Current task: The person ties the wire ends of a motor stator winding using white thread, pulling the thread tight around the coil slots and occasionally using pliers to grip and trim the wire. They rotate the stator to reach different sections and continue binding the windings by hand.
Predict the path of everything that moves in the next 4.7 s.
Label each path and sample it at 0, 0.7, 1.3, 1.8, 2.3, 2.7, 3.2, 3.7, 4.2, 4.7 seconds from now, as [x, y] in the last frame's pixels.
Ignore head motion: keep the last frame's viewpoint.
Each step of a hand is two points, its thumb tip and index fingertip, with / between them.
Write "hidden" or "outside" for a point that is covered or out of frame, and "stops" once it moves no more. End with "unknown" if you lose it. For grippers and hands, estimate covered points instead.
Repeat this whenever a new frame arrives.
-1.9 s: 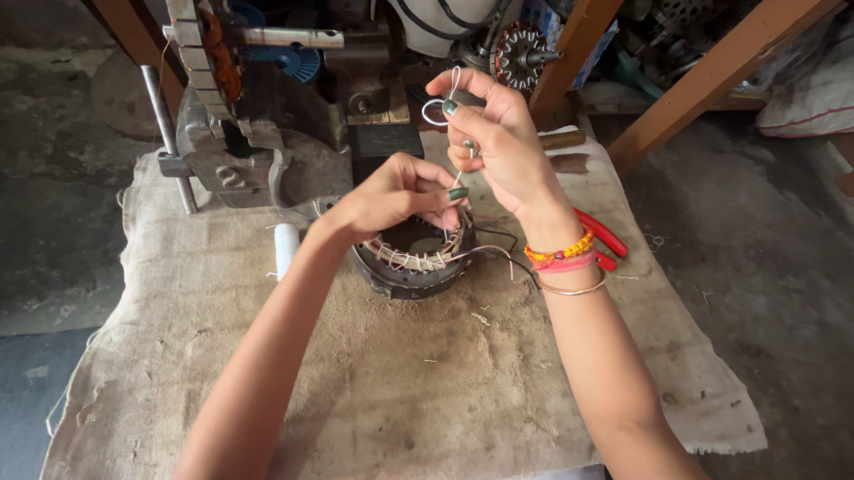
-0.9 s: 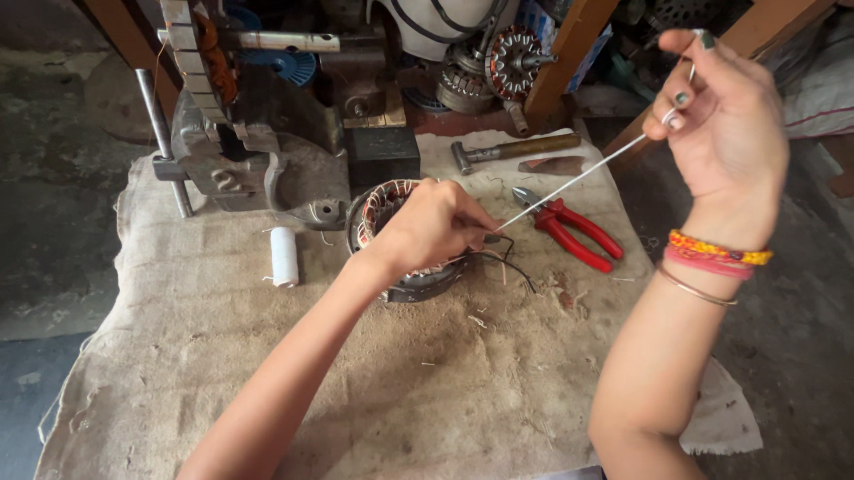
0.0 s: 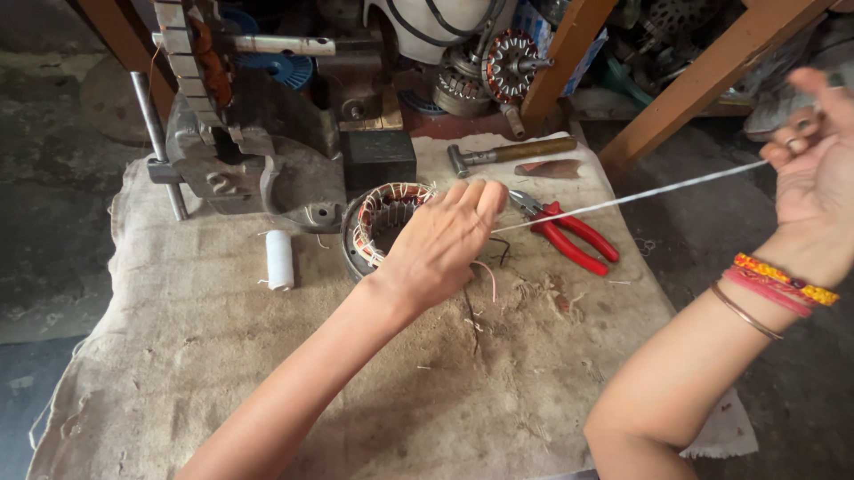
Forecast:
length of white binding thread: [627, 199] [547, 239] [477, 236] [482, 270] [459, 253] [463, 267] [474, 276] [468, 269] [466, 264] [464, 273]
left hand: [461, 249]/[495, 193] [462, 281]/[471, 277] [465, 276]/[453, 262] [460, 287]/[445, 216] [462, 284]/[445, 219] [463, 283]/[433, 250] [460, 287]/[430, 254] [458, 286]/[443, 218] [459, 284]/[432, 243] [428, 232]/[436, 230]
right hand: [824, 93]/[806, 93] [528, 193]/[505, 190] [482, 220]/[473, 207] [490, 241]/[478, 248] [464, 252]/[453, 257] [476, 269]/[464, 272] [490, 260]/[491, 275] [475, 262]/[473, 258] [474, 259]/[472, 249] [472, 252]/[462, 241]

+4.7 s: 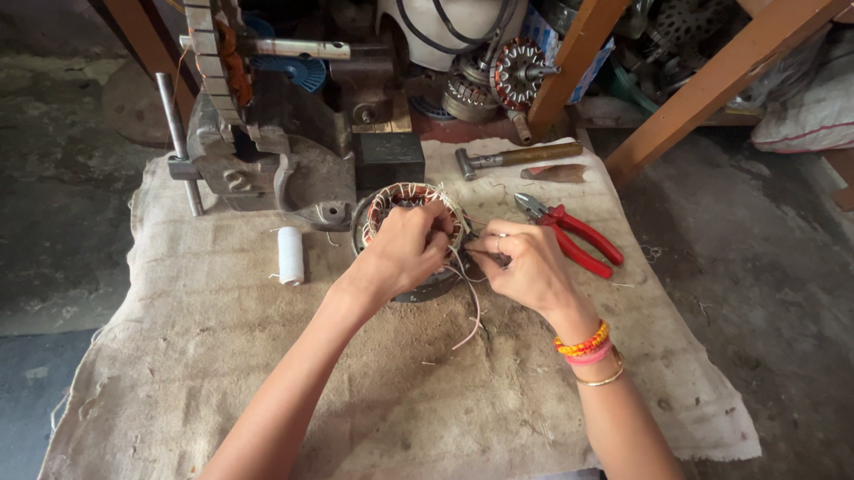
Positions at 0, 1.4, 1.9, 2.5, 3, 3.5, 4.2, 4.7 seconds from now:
length of white binding thread: [470, 275] [457, 253] [455, 225] [539, 206] [514, 251] [495, 267] [477, 261] [470, 239]
left hand: [435, 234]/[443, 232] [434, 222]/[448, 209] [443, 197]/[447, 184] [451, 236]/[468, 216] [451, 263]/[459, 241] [450, 252]/[451, 238] [461, 259]/[472, 237] [463, 226]/[464, 212]
right hand: [478, 254]/[468, 243] [476, 239]/[464, 220] [467, 216]/[459, 209] [670, 125]/[662, 139] [545, 221]/[535, 215] [501, 233]/[495, 225] [481, 243]/[478, 235] [476, 228]/[469, 219]

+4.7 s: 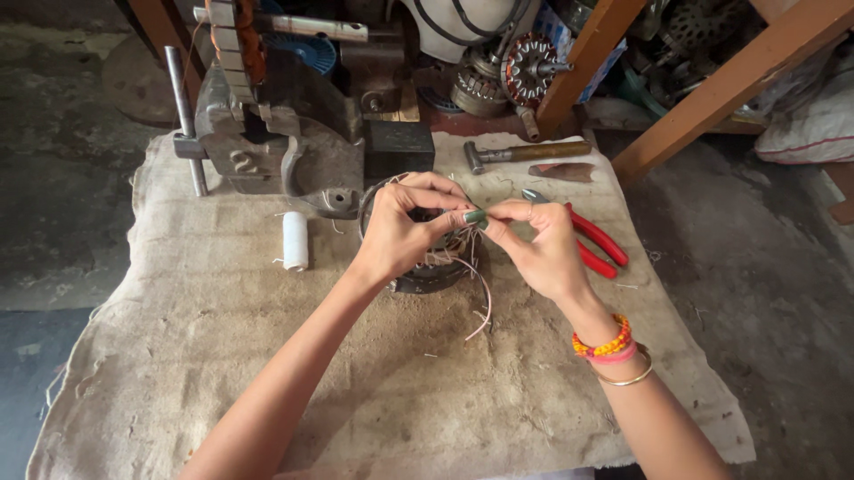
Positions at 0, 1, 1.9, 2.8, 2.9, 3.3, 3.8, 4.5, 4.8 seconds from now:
length of white binding thread: [475, 233] [605, 202] [494, 230] [492, 225] [492, 227] [496, 237] stops
left hand: [469, 220]/[470, 206] [480, 239]/[484, 228] [486, 249]/[484, 195] [441, 211]/[440, 200] [442, 211]/[440, 201] [438, 211]/[438, 201] [442, 215]/[443, 203] [450, 214]/[448, 208] [451, 224]/[450, 216]
right hand: [481, 222]/[475, 214] [831, 107]/[809, 117] [511, 211]/[507, 208] [480, 179]/[472, 181] [470, 187]/[463, 191] [473, 199]/[468, 197] [483, 207]/[476, 205] [480, 218]/[473, 215] [493, 226]/[485, 221]

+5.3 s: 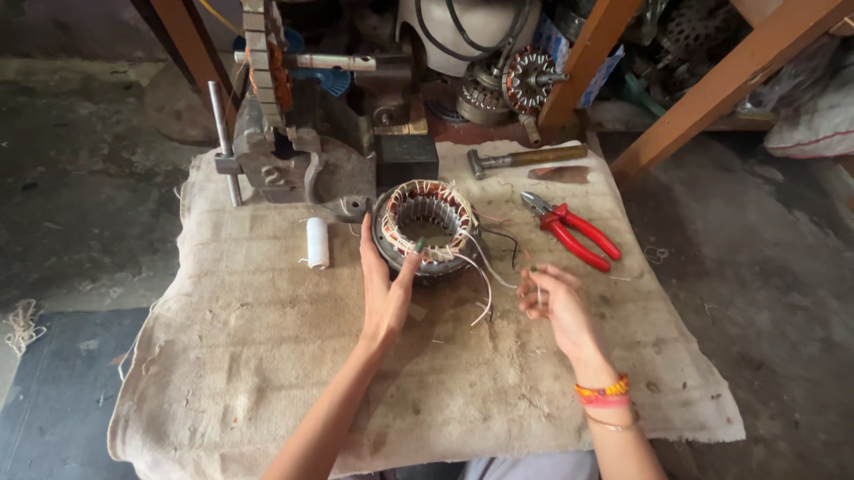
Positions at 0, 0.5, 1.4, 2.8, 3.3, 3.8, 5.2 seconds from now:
length of white binding thread: [495, 273] [495, 294] [495, 294] [495, 294] [495, 294] [437, 263] [474, 307]
left hand: [416, 253]/[366, 215] [384, 236]/[369, 212] [368, 193]/[396, 185] [368, 213]/[388, 191] [403, 229]/[386, 179] [440, 252]/[444, 236] [433, 280]/[432, 281]
right hand: [535, 273]/[524, 275] [479, 177]/[461, 170] [502, 203]/[484, 215] [497, 199]/[472, 204] [497, 194]/[495, 180] [447, 270]/[453, 259] [504, 247]/[499, 234]

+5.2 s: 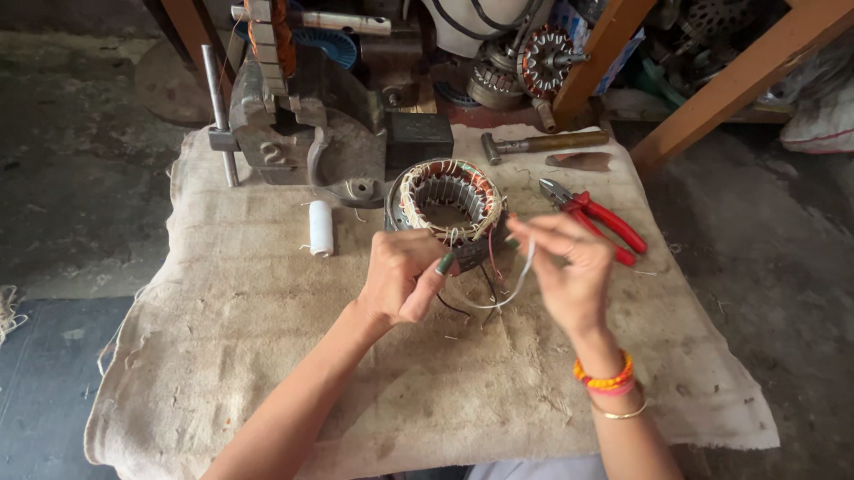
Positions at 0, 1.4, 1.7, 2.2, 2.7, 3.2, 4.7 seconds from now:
length of white binding thread: [504, 299] [474, 295] [475, 295] [471, 294] [473, 290] [466, 278] [466, 280]
left hand: [443, 271]/[441, 272] [453, 216]/[462, 209] [451, 218]/[456, 218] [454, 210]/[454, 213] [457, 169]/[463, 164] [456, 173]/[450, 167] [449, 240]/[448, 235]
right hand: [518, 237]/[514, 223] [474, 256]/[473, 250] [474, 261]/[467, 250] [477, 262]/[471, 249] [478, 190]/[469, 178] [473, 198]/[470, 188] [483, 169]/[483, 144]

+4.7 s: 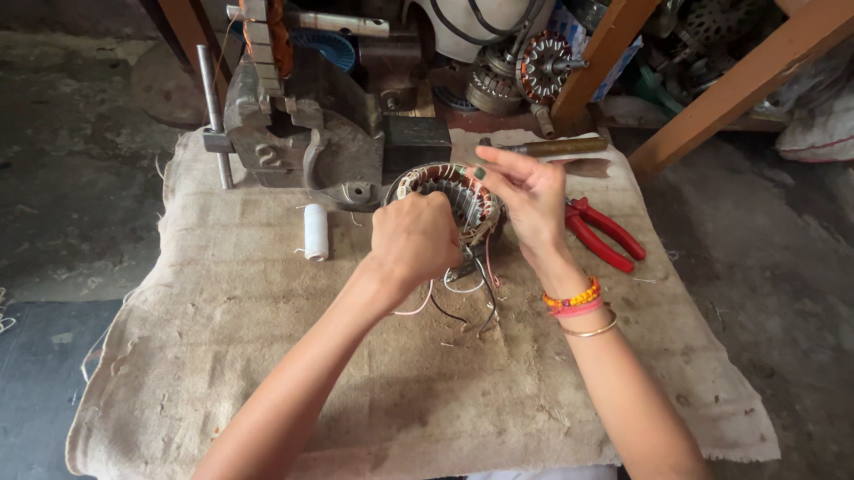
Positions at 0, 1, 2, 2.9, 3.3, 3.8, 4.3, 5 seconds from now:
length of white binding thread: [463, 285] [449, 227] [450, 213] [490, 208] [539, 187] [452, 196] [452, 207] [476, 229]
left hand: [446, 245]/[445, 240] [436, 225]/[450, 209] [432, 209]/[440, 173] [481, 249]/[486, 200] [479, 258]/[488, 213] [446, 207]/[455, 198] [436, 203]/[437, 188] [461, 241]/[466, 229]
right hand: [481, 174]/[481, 149] [490, 224]/[481, 218] [465, 206]/[459, 186] [513, 188]/[500, 177] [654, 148]/[637, 144] [493, 182]/[475, 187] [474, 204]/[463, 214] [482, 194]/[470, 196]

